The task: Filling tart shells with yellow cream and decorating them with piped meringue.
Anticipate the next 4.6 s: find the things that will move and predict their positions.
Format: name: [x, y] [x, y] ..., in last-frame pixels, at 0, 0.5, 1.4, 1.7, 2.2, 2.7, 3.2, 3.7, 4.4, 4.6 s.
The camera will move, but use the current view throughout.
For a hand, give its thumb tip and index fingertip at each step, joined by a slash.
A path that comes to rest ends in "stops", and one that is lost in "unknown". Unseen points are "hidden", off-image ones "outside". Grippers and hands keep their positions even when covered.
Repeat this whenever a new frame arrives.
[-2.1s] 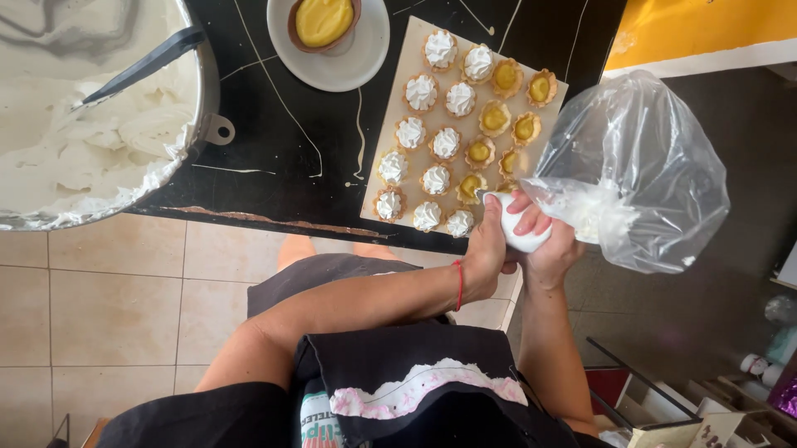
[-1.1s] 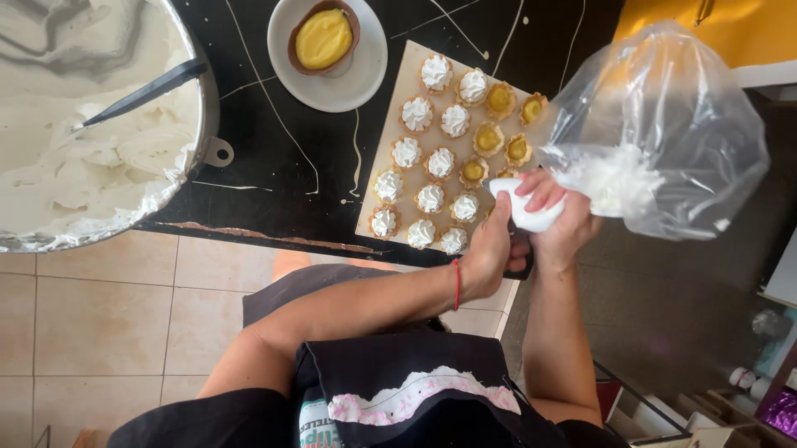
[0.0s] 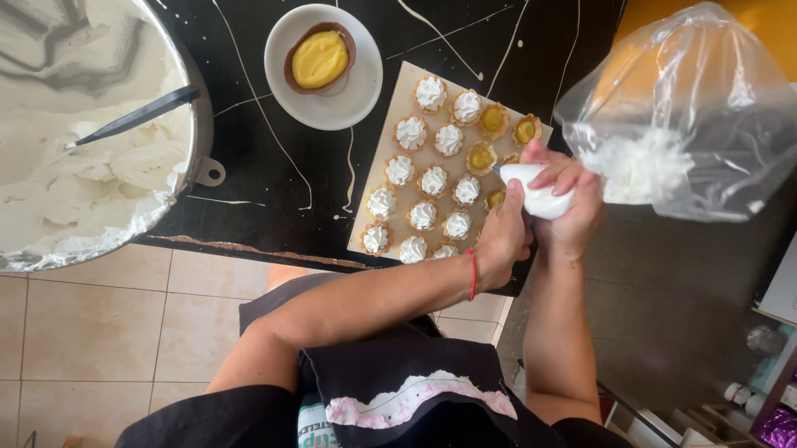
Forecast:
clear piping bag of meringue: [629, 162] [597, 137] [702, 126] [657, 77] [619, 68] [742, 118] [662, 95] [710, 118] [617, 151] [620, 151]
left hand: [512, 181]/[530, 222] [497, 176]/[517, 207] [552, 161]/[571, 204] [535, 133]/[551, 175] [523, 129]/[540, 167] [586, 148]/[598, 192] [560, 144]/[573, 180] [578, 163]/[591, 201] [537, 193]/[551, 227] [539, 193]/[553, 227]
right hand: [593, 172]/[552, 198] [561, 143]/[546, 183] [661, 142]/[605, 170] [621, 94]/[579, 134] [593, 76]/[563, 122] [697, 121]/[633, 155] [640, 102]/[605, 140] [677, 127]/[623, 161] [597, 158]/[570, 192] [602, 160]/[573, 192]

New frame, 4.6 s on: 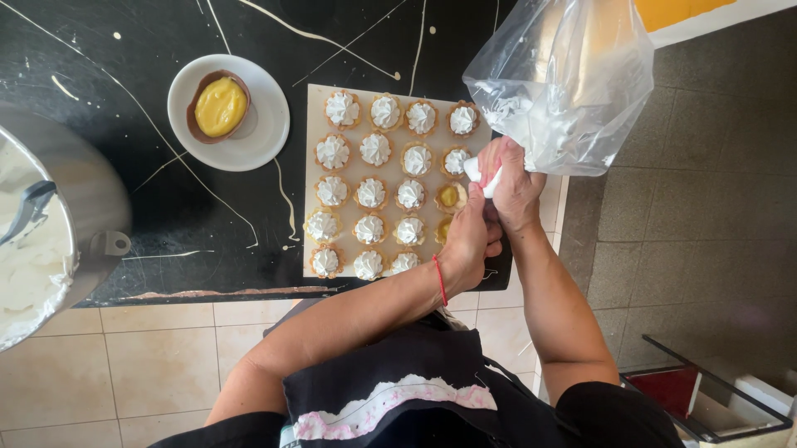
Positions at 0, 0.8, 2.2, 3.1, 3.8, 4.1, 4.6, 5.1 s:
clear piping bag of meringue: [538, 122] [527, 156] [618, 300] [530, 283] [542, 323] [514, 325] [497, 324] outside
left hand: [471, 183]/[494, 216] [461, 220]/[484, 250] [683, 367]/[689, 357] [593, 329]/[587, 325] [624, 400]/[616, 380] [584, 381]/[577, 372] [562, 377]/[558, 373] [581, 440]/outside
right hand: [513, 137]/[496, 177] [492, 181]/[478, 217] [564, 269]/[518, 262] [485, 227]/[473, 256] [491, 261]/[478, 282] [473, 272]/[463, 297] [459, 267]/[452, 296] [458, 340]/[450, 341]

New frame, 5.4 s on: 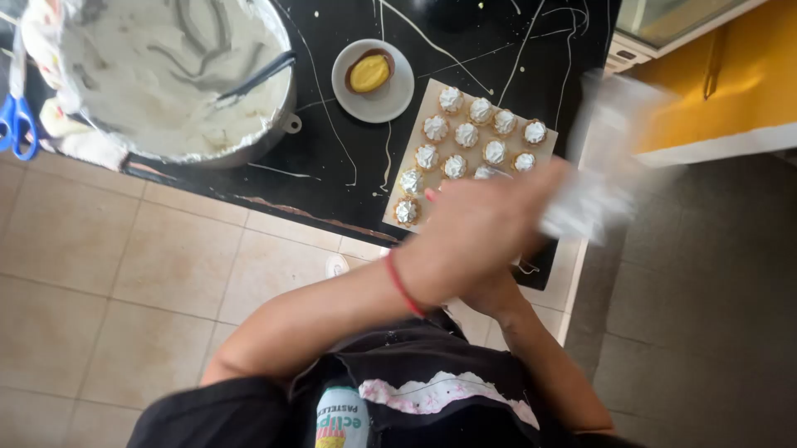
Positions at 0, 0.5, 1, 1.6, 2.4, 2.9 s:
clear piping bag of meringue: [579, 193] [337, 231] [368, 221] [420, 176] [295, 235] [312, 168]
square board of mini tarts: [471, 159] [471, 177] [481, 169] [522, 131] [526, 124] [526, 124]
left hand: [522, 208]/[560, 168] [356, 207]/[349, 245] [370, 183]/[387, 200] [435, 122]/[442, 146] [274, 261]/[287, 209] [306, 200]/[316, 157]
right hand: [464, 241]/[454, 215] [503, 273]/[531, 253] [505, 260]/[531, 247] [545, 219]/[569, 206] [419, 131]/[424, 122] [399, 115]/[412, 91]

